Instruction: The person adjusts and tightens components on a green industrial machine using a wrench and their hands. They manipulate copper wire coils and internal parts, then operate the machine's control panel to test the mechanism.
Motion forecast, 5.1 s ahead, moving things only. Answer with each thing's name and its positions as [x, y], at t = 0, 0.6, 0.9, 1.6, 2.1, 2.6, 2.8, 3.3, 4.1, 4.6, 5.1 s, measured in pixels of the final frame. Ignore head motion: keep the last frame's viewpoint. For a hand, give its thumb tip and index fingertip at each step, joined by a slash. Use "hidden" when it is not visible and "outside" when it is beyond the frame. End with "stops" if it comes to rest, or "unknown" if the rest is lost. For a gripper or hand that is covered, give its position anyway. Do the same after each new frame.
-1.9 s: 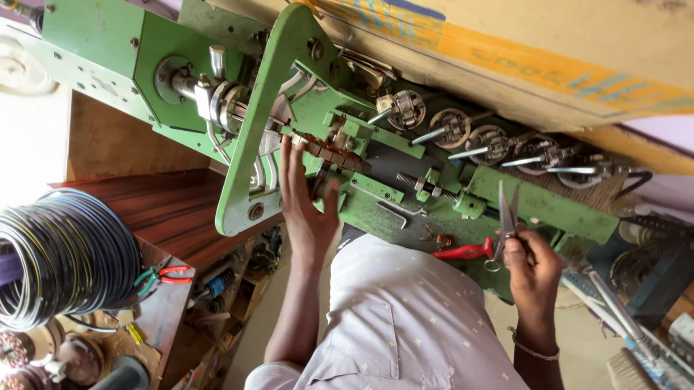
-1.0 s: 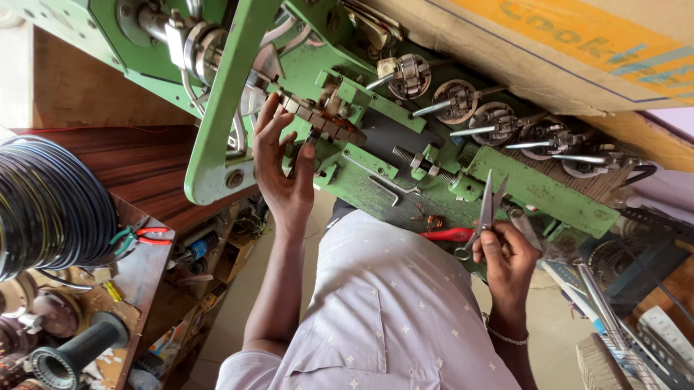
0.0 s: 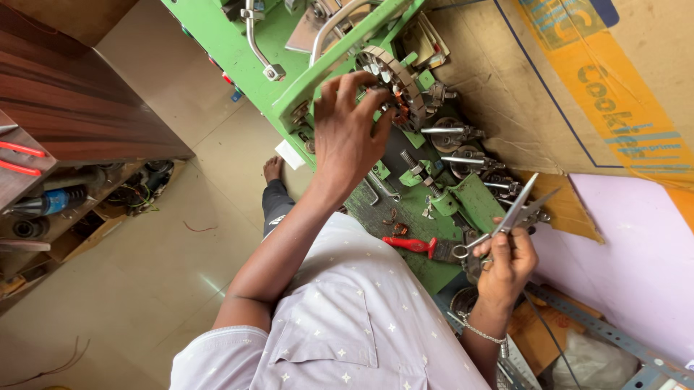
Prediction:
metal scissors: [504, 225] [482, 202] [470, 169] [475, 173] [450, 166] [451, 160] [457, 156] [465, 144] [450, 152] [439, 164] [458, 192]
round motor stator with copper coils: [391, 89] [400, 91] [405, 94] [399, 91] [400, 89] [399, 96] [398, 98] [395, 102] [394, 103] [391, 91] [392, 74]
left hand: [389, 114]/[383, 97] [397, 126]/[392, 108] [401, 133]/[395, 114] [393, 137]/[394, 110] [395, 134]/[404, 112] [394, 132]/[405, 115] [394, 135]/[403, 120] [394, 137]/[401, 122] [392, 137]/[398, 122] [387, 130]/[394, 113] [396, 116]/[400, 98]
right hand: [497, 234]/[491, 223] [474, 208]/[480, 191] [474, 190]/[472, 162] [477, 196]/[474, 167] [458, 200]/[462, 166] [471, 198]/[465, 162] [481, 195]/[468, 156] [497, 194]/[477, 137] [460, 177]/[455, 136] [471, 209]/[454, 168] [461, 210]/[463, 184]

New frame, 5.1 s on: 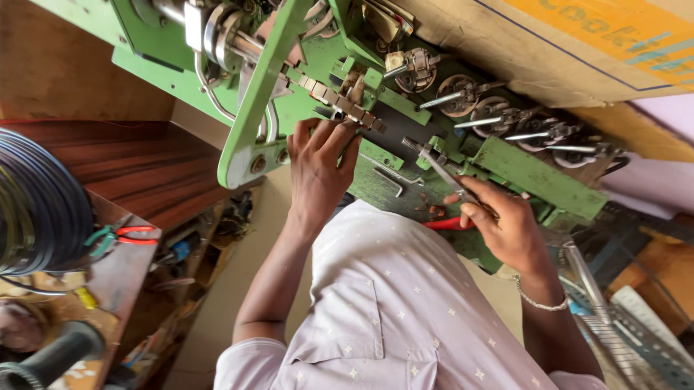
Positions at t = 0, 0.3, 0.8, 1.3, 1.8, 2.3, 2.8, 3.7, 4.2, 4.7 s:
metal scissors: [455, 185] [430, 169] [402, 154] [402, 144] [363, 135] [378, 130] [369, 138] [355, 125] [370, 118] [376, 121]
round motor stator with copper coils: [338, 103] [331, 105] [330, 101] [351, 89] [344, 89] [339, 89] stops
left hand: [358, 139]/[355, 122] [350, 146]/[341, 134] [340, 136]/[335, 123] [344, 107]/[342, 101] [347, 105]/[339, 101] [340, 104]/[336, 100] [337, 98]/[332, 98] [335, 99]/[330, 99] [339, 108]/[329, 101] [340, 116]/[331, 104]
right hand: [464, 204]/[459, 175] [451, 188]/[436, 158] [436, 172]/[411, 146] [445, 166]/[405, 136] [409, 162]/[361, 128] [420, 163]/[383, 128] [407, 163]/[367, 133] [379, 143]/[346, 110] [384, 140]/[369, 103] [379, 140]/[376, 109]

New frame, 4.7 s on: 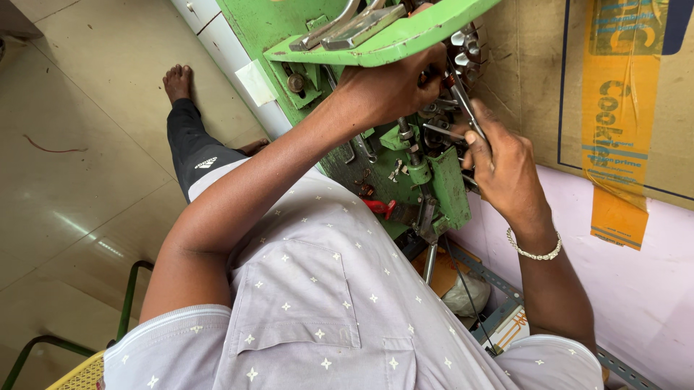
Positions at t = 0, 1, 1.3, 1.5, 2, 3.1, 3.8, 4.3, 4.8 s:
metal scissors: [468, 112] [466, 109] [462, 113] [458, 116] [452, 123] [401, 208] stops
round motor stator with copper coils: [455, 56] [459, 55] [456, 57] [455, 55] [439, 60] [402, 51] [403, 44] stops
left hand: [435, 83]/[435, 64] [431, 85]/[427, 77] [422, 83]/[420, 81] [421, 83]/[420, 78] [418, 84]/[415, 74] [409, 106]/[407, 100] [434, 110]/[441, 106] [428, 122]/[423, 110] [405, 152]/[415, 157]
right hand: [466, 133]/[470, 100] [480, 141]/[472, 96] [469, 138]/[468, 103] [465, 137]/[462, 100] [449, 139]/[455, 110] [395, 216]/[394, 199] [388, 212]/[385, 199] stops

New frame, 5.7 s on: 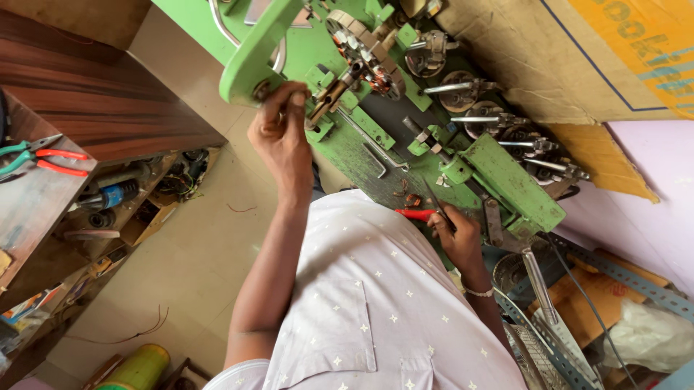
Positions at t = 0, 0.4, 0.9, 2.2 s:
metal scissors: [440, 209] [436, 207] [431, 205] [469, 206]
left hand: [297, 94]/[298, 84] [303, 112]/[307, 108] [327, 120]/[326, 113] [375, 90]/[384, 72]
right hand: [433, 214]/[433, 200] [432, 211]/[433, 199] [428, 211]/[427, 203] [475, 143]/[467, 131]

